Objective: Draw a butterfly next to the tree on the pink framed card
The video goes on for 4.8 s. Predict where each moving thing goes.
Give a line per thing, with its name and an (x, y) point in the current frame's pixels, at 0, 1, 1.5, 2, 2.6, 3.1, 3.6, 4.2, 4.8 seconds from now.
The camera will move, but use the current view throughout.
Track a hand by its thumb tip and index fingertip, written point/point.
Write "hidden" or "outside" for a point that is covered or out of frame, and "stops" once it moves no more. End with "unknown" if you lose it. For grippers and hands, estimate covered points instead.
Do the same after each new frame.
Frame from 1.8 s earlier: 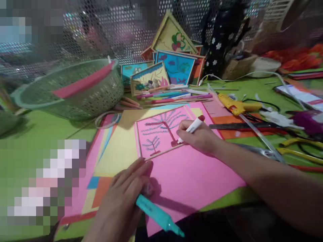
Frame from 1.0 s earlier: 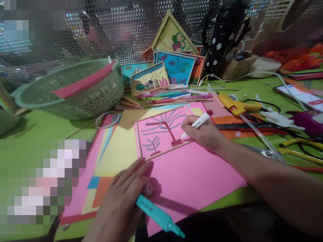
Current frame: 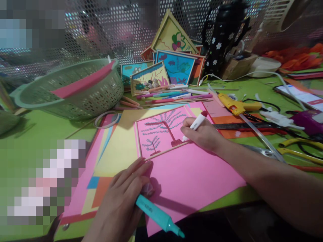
right hand: (182, 129)/(189, 135) (181, 129)/(188, 135) (179, 128)/(187, 135) (178, 130)/(184, 136) (180, 131)/(187, 136) (179, 131)/(188, 137) (181, 128)/(188, 134) (178, 130)/(185, 136) (175, 133)/(183, 138)

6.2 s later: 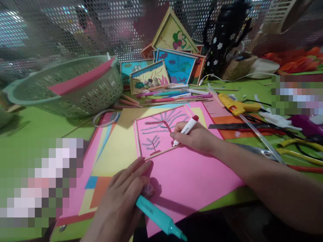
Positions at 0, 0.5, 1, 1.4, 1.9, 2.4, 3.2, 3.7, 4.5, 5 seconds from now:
white marker with dark red cap: (186, 130) (187, 130) (189, 128) (193, 124) (194, 124) (194, 124) (190, 128) (191, 128) (195, 124) (190, 125)
right hand: (168, 135)/(177, 141) (172, 134)/(180, 140) (174, 134)/(183, 139) (179, 128)/(187, 134) (179, 129)/(188, 135) (179, 127)/(187, 134) (174, 132)/(182, 138) (176, 132)/(185, 138) (177, 127)/(185, 133) (173, 128)/(178, 132)

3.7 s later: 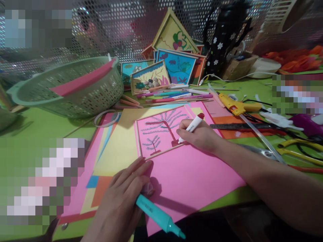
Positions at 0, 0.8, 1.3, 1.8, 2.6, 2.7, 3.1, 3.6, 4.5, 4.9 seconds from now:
right hand: (176, 132)/(185, 138) (177, 127)/(185, 133) (173, 128)/(178, 132) (173, 128)/(180, 133) (173, 122)/(181, 127) (172, 124)/(180, 125) (177, 123)/(182, 128) (175, 126)/(180, 130) (179, 129)/(183, 134) (178, 131)/(184, 137)

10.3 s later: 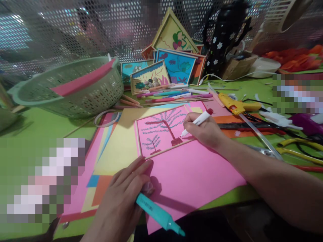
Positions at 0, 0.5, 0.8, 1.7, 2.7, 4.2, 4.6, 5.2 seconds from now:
white marker with dark red cap: (197, 122) (191, 127) (194, 124) (231, 113) outside outside outside (252, 101)
teal highlighter: (159, 214) (160, 214) (160, 214) (159, 194) hidden hidden hidden (83, 126)
right hand: (184, 127)/(187, 131) (179, 131)/(184, 136) (181, 128)/(186, 133) (209, 105)/(211, 112) outside unknown

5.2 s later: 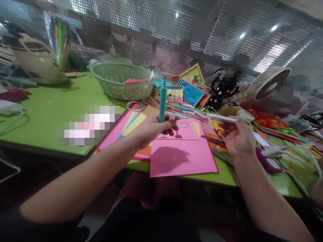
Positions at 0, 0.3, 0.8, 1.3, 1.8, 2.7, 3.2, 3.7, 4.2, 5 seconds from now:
white marker with dark red cap: (223, 119) (220, 106) (204, 112) (201, 114) (200, 114) (200, 114) (196, 116) (191, 116) (190, 117) (202, 122)
teal highlighter: (163, 101) (177, 92) (175, 101) (176, 106) (174, 104) (177, 107) (177, 108) (173, 103) (174, 104) (185, 117)
left hand: (181, 121)/(177, 122) (188, 107)/(181, 109) (187, 113)/(178, 113) (186, 118)/(181, 117) (184, 112)/(181, 117) (190, 117)/(181, 121) (187, 119)/(181, 121) (182, 114)/(178, 116) (181, 115)/(178, 118) (181, 126)/(182, 126)
right hand: (237, 114)/(228, 119) (234, 97)/(226, 104) (214, 107)/(211, 111) (210, 109)/(208, 112) (212, 110)/(209, 112) (211, 109)/(207, 113) (204, 109)/(202, 115) (199, 110)/(196, 117) (198, 111)/(194, 118) (205, 123)/(201, 123)

